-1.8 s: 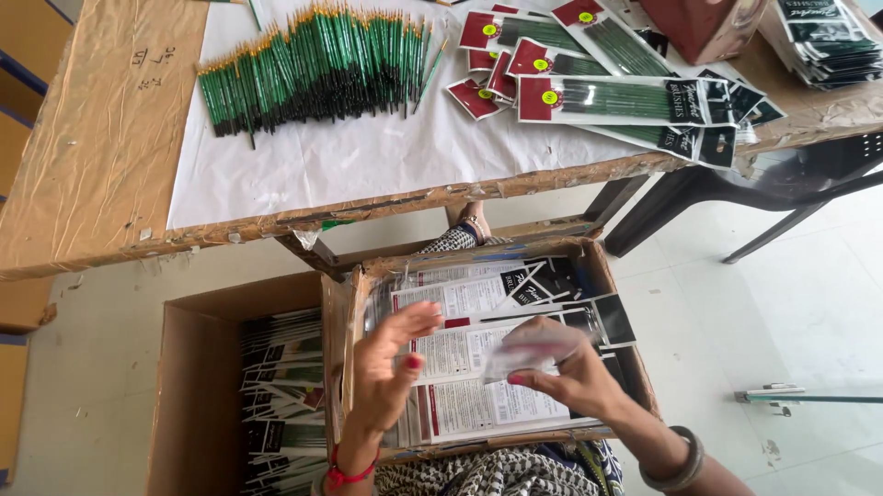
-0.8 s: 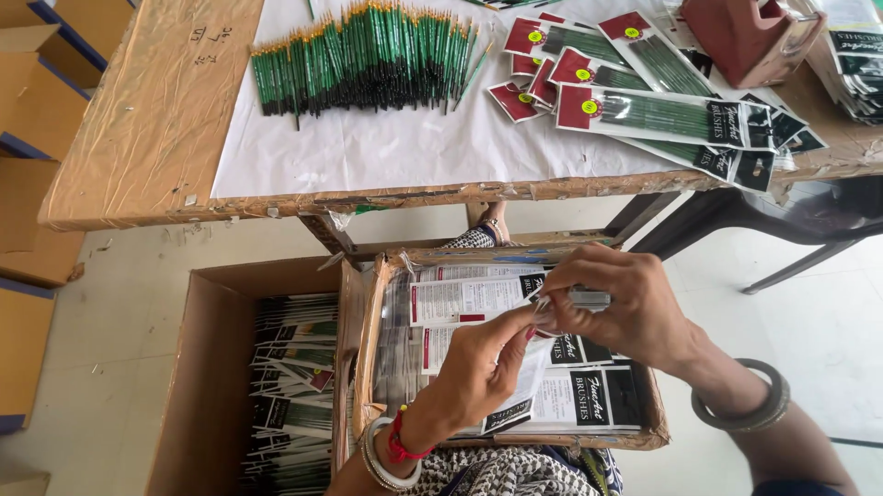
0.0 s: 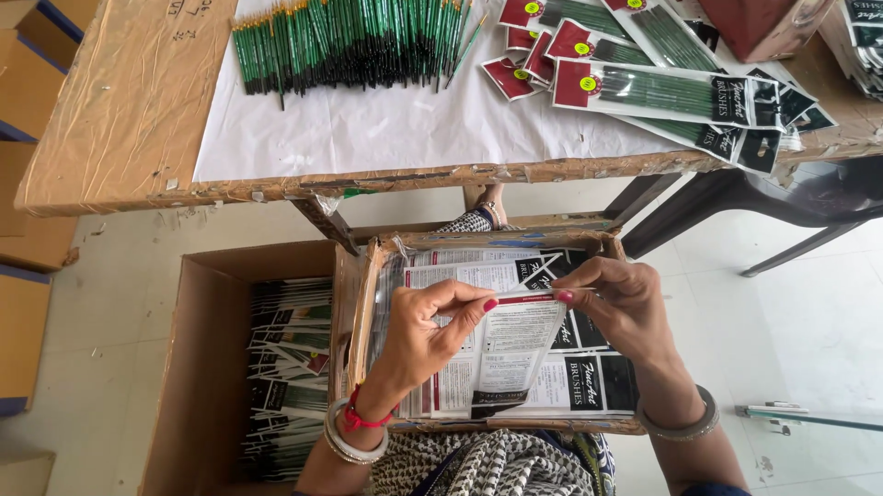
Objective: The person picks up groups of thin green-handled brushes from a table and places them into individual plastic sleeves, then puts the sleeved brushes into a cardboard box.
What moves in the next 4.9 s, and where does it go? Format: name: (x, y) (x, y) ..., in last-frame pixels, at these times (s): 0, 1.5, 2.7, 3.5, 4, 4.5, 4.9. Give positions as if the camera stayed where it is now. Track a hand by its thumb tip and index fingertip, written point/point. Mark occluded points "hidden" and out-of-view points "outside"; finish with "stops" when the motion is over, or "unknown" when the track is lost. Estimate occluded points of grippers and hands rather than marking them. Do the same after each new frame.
brush packet with red and black ends: (517, 347) (598, 93) stops
brush packet with red and black ends: (466, 338) (512, 325) (495, 367) (501, 348) (507, 354) (507, 354) (517, 367)
left hand: (484, 300)/(489, 293) (442, 337)/(442, 305) (505, 297)/(517, 277) (498, 304)/(510, 267) (475, 323)/(480, 312) (468, 327)/(481, 318) (444, 320)/(450, 324)
right hand: (565, 292)/(564, 291) (532, 300)/(525, 267) (529, 306)/(522, 279) (593, 284)/(575, 258) (561, 309)/(560, 311) (550, 323)/(552, 315) (526, 363)/(511, 337)

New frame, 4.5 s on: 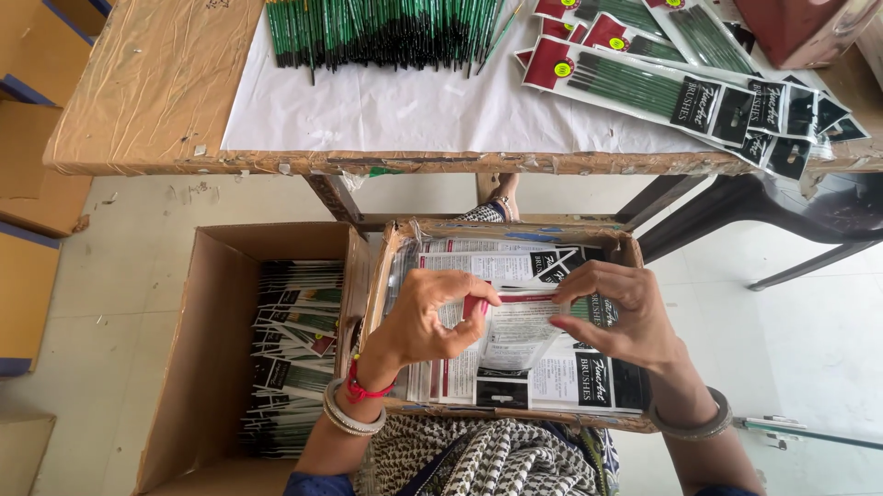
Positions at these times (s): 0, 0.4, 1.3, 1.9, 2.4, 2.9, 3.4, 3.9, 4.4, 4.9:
brush packet with red and black ends: (517, 342) (524, 356) (661, 43) stops
brush packet with red and black ends: (549, 382) (549, 382) (509, 365) (530, 325) (532, 347) (538, 332) (533, 349) (525, 339) (701, 285) (649, 98)
brush packet with red and black ends: hidden hidden hidden (560, 376) (560, 376) (560, 376) (560, 376) (560, 376) (560, 376) (503, 368)
left hand: (481, 313)/(494, 305) (456, 304)/(462, 308) (465, 344)/(469, 339) (514, 277)/(525, 264) (540, 315)/(549, 300) (519, 299)/(519, 255) (497, 309)/(511, 300) (496, 311)/(500, 302) (462, 300)/(471, 296) (466, 350)/(467, 344)
right hand: (562, 315)/(565, 307) (533, 353)/(520, 327) (524, 376)/(522, 337) (558, 318)/(575, 276) (549, 298)/(546, 278) (612, 292)/(601, 262) (585, 300)/(587, 303) (571, 314)/(573, 307) (678, 279)/(656, 228) (524, 384)/(516, 346)

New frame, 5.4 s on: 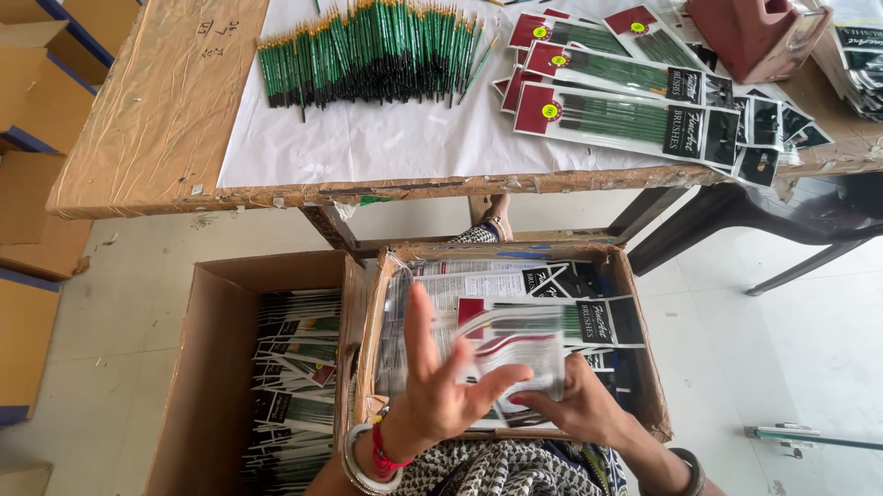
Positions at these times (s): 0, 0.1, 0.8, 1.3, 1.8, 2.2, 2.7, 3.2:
brush packet with red and black ends: (517, 358) (531, 353) (531, 372) (521, 360) (527, 373) (519, 367) (733, 234) (698, 110)
brush packet with red and black ends: hidden (536, 403) (536, 403) (536, 403) (536, 403) (536, 403) (536, 403) (521, 390)
left hand: (531, 374)/(506, 335) (517, 349)/(486, 287) (537, 339)/(544, 326) (509, 320)/(516, 283) (490, 337)/(503, 330) (491, 339)/(497, 329) (454, 339)/(464, 325) (448, 390)/(445, 373)
right hand: (519, 401)/(515, 391) (516, 397)/(512, 381) (547, 323)/(542, 300) (618, 308)/(602, 288) (579, 323)/(579, 325) (563, 338)/(566, 335) (695, 240)/(703, 192) (608, 402)/(594, 371)

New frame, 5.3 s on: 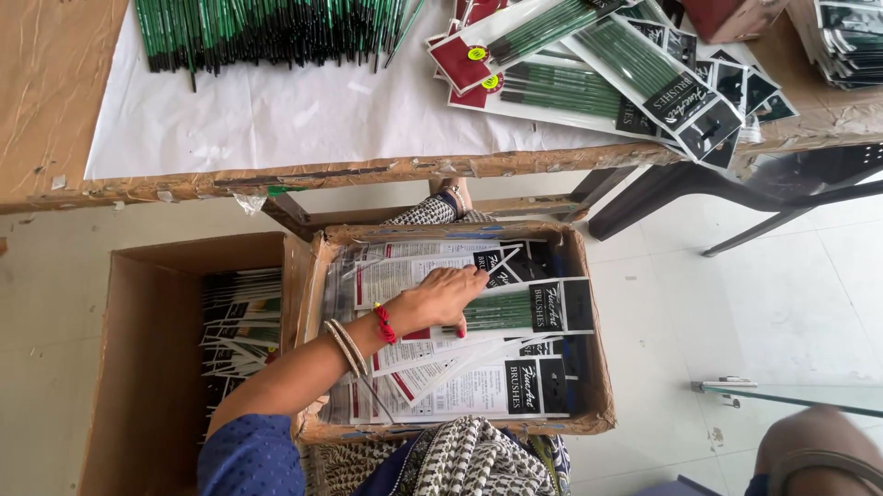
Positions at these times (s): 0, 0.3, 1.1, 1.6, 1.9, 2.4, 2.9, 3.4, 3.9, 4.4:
brush packet with red and black ends: (508, 310) (564, 315) hidden hidden (572, 98) stops
brush packet with red and black ends: hidden (445, 340) (461, 328) (468, 311) (461, 317) (463, 310) (453, 379) (430, 433) (438, 431) (454, 467)
left hand: (462, 334)/(471, 287) (520, 295)/(517, 288) (402, 357)/(404, 316) (401, 324)/(395, 299) (405, 309)/(404, 306) (449, 296)/(440, 263) (462, 319)/(469, 300) (457, 353)/(468, 321) (450, 367)/(464, 329) (443, 411)/(447, 396)
right hand: (847, 400)/(865, 394) (721, 329)/(735, 327) (516, 361)/(520, 336) (463, 394)/(457, 362) (462, 371)/(456, 330) (489, 317)/(488, 291) (492, 344)/(494, 323) (465, 353)/(458, 321) (628, 292)/(616, 270) (538, 382)/(542, 389)

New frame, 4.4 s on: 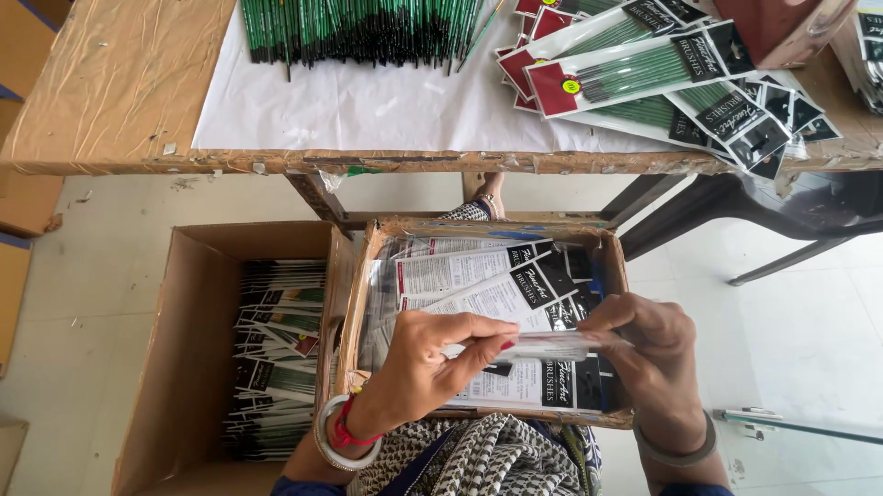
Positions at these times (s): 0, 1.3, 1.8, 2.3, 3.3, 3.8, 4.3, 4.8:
brush packet with red and black ends: (531, 349) (663, 22) (718, 4) (718, 4) (718, 4) (718, 4) hidden hidden
brush packet with red and black ends: (483, 303) (483, 303) (483, 303) (483, 303) (503, 369) (505, 320) (746, 314) (531, 351)
brush packet with red and black ends: hidden hidden hidden hidden (552, 295) (552, 295) (552, 295) (599, 282)
right hand: (584, 322)/(588, 328) (588, 170)/(601, 122) (517, 304)/(510, 277) (499, 348)/(491, 327) (529, 355)/(512, 338) (527, 350)/(520, 341) (727, 326)/(729, 321) (584, 370)/(578, 352)

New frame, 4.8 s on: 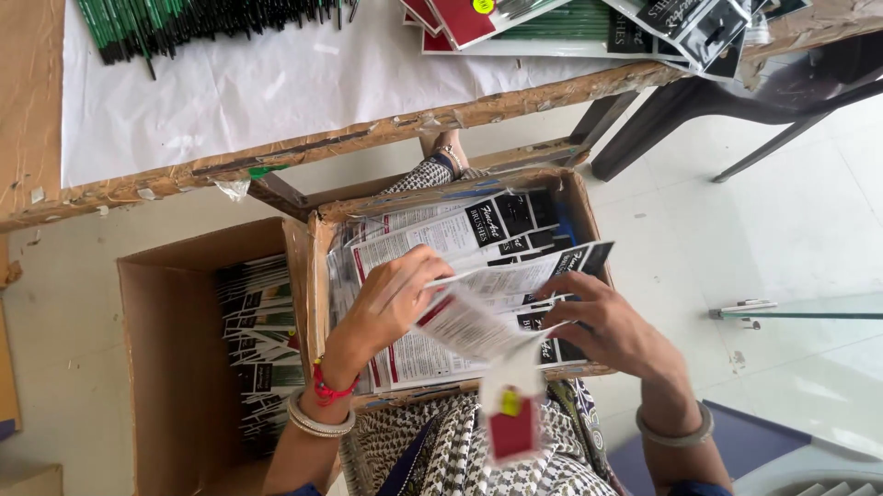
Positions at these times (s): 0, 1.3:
brush packet with red and black ends: (490, 338) (429, 299)
brush packet with red and black ends: (513, 278) (415, 252)
left hand: (431, 285)/(445, 272) (449, 276)/(438, 249)
right hand: (560, 334)/(551, 316) (492, 282)/(483, 269)

